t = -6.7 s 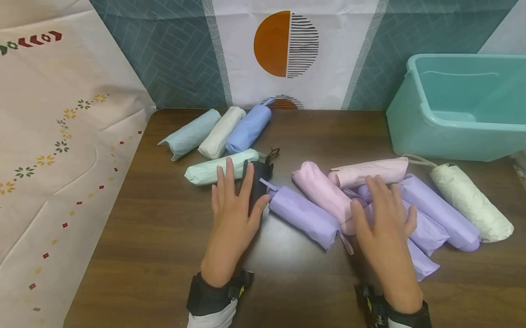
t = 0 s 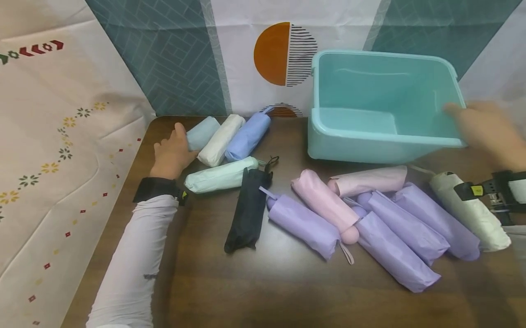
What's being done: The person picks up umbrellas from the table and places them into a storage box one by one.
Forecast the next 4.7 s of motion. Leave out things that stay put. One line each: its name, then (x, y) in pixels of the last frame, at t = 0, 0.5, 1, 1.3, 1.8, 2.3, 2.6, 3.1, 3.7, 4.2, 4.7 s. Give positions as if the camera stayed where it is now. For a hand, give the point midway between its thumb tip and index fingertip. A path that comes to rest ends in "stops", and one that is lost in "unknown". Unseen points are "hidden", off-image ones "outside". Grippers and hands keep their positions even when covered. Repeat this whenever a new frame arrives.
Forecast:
teal plastic storage box: (384, 107) (362, 113) (341, 119) (337, 121) (337, 120) (335, 124) (335, 123) (336, 124) (328, 121) stops
pale gray-blue folded umbrella: (197, 137) (198, 137) (198, 138) (198, 138) (196, 139) (188, 139) (189, 134) (196, 129) (206, 120) (220, 113) (235, 99)
left hand: (187, 143) (187, 145) (187, 146) (188, 147) (188, 147) (179, 144) (179, 139) (187, 132) (200, 122) (215, 112) (234, 94)

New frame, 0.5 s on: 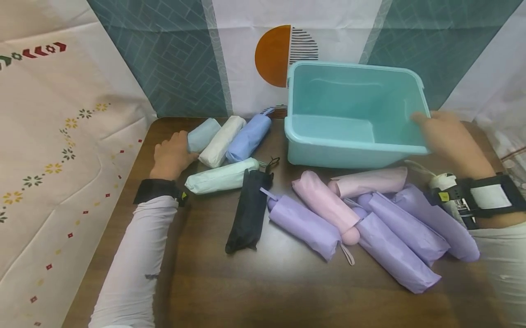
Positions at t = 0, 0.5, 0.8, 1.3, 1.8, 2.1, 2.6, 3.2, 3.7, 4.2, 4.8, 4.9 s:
teal plastic storage box: (362, 114) (341, 121) (337, 122) (337, 121) (335, 125) (336, 125) (337, 125) (328, 122) stops
pale gray-blue folded umbrella: (199, 138) (199, 139) (199, 139) (198, 140) (190, 140) (191, 135) (197, 130) (207, 121) (222, 114) (237, 100) (269, 71) (274, 67)
left hand: (188, 146) (188, 147) (189, 148) (190, 148) (180, 145) (181, 140) (189, 133) (202, 123) (217, 113) (236, 96) (276, 64) (280, 62)

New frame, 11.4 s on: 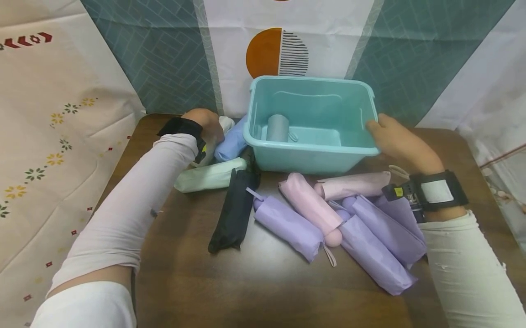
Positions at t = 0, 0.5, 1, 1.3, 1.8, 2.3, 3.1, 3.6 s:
off-white folded umbrella: (214, 138) (212, 139) (210, 130) (212, 130) (212, 126) (210, 124) (220, 103) (236, 77)
left hand: (213, 133) (214, 134) (211, 116) (213, 115) (217, 116) (216, 113) (228, 94) (241, 71)

